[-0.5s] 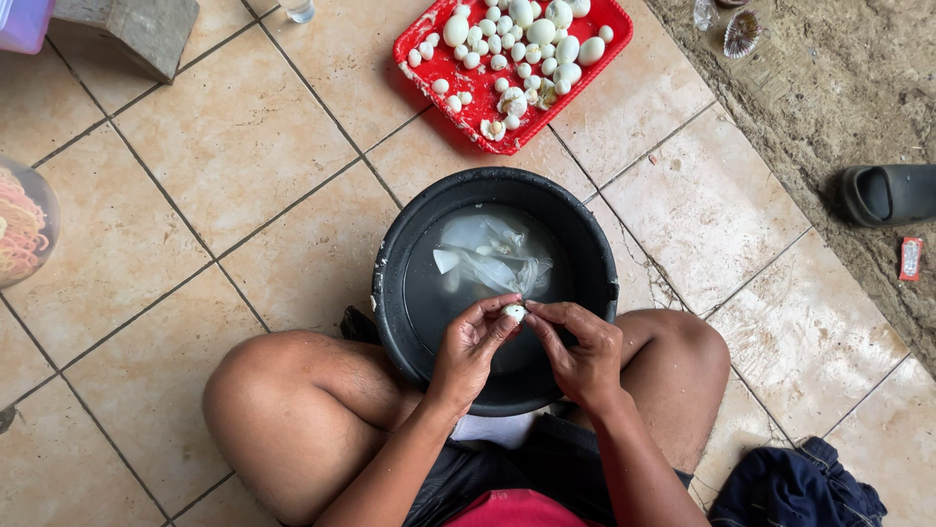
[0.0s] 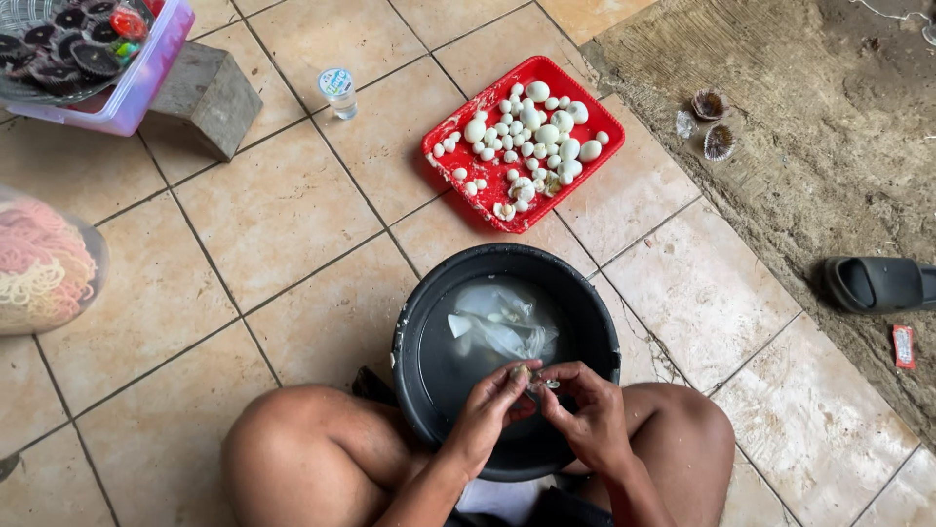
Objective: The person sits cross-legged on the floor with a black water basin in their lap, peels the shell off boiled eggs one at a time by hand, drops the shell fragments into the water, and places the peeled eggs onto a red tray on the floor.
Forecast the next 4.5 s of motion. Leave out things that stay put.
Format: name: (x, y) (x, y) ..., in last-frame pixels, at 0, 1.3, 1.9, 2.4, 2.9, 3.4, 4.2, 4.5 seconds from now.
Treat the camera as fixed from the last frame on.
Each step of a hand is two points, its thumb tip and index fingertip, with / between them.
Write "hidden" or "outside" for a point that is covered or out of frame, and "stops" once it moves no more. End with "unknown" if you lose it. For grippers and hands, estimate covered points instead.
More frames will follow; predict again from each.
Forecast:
small boiled quail egg: (525, 378) (524, 384) (531, 394) (529, 387) (524, 388) (534, 393) stops
left hand: (519, 367)/(540, 361) (522, 392)/(524, 374) (526, 401)/(530, 378) (521, 388)/(537, 368) (531, 394)/(537, 368) (533, 399)/(541, 370) (542, 417)/(539, 376) (542, 411)/(543, 372)
right hand: (542, 391)/(543, 375) (532, 398)/(540, 377) (547, 396)/(547, 387) (547, 397)/(547, 394) (543, 398)/(544, 385) (552, 400)/(556, 399) (546, 403)/(549, 396) (561, 398)/(566, 397)

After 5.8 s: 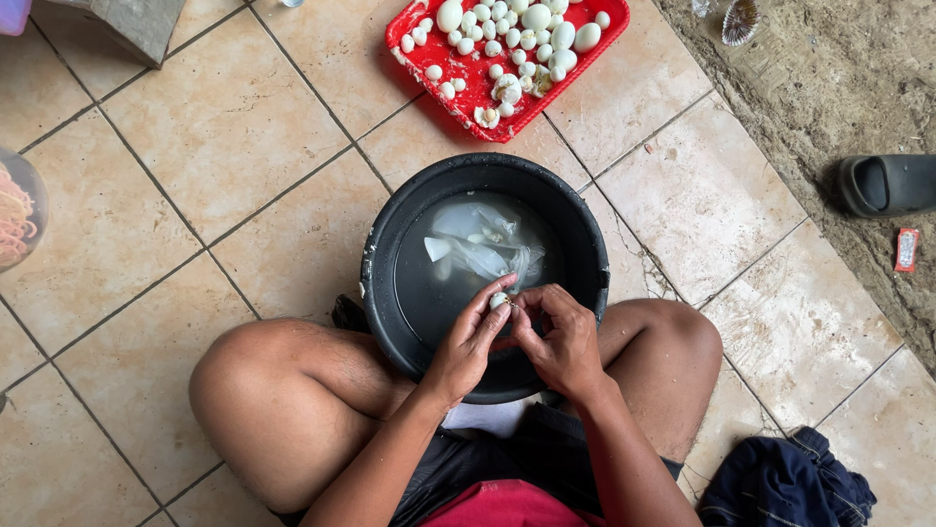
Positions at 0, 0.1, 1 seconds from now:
left hand: (503, 305)/(516, 277) (504, 304)/(518, 275) (476, 297)/(500, 302)

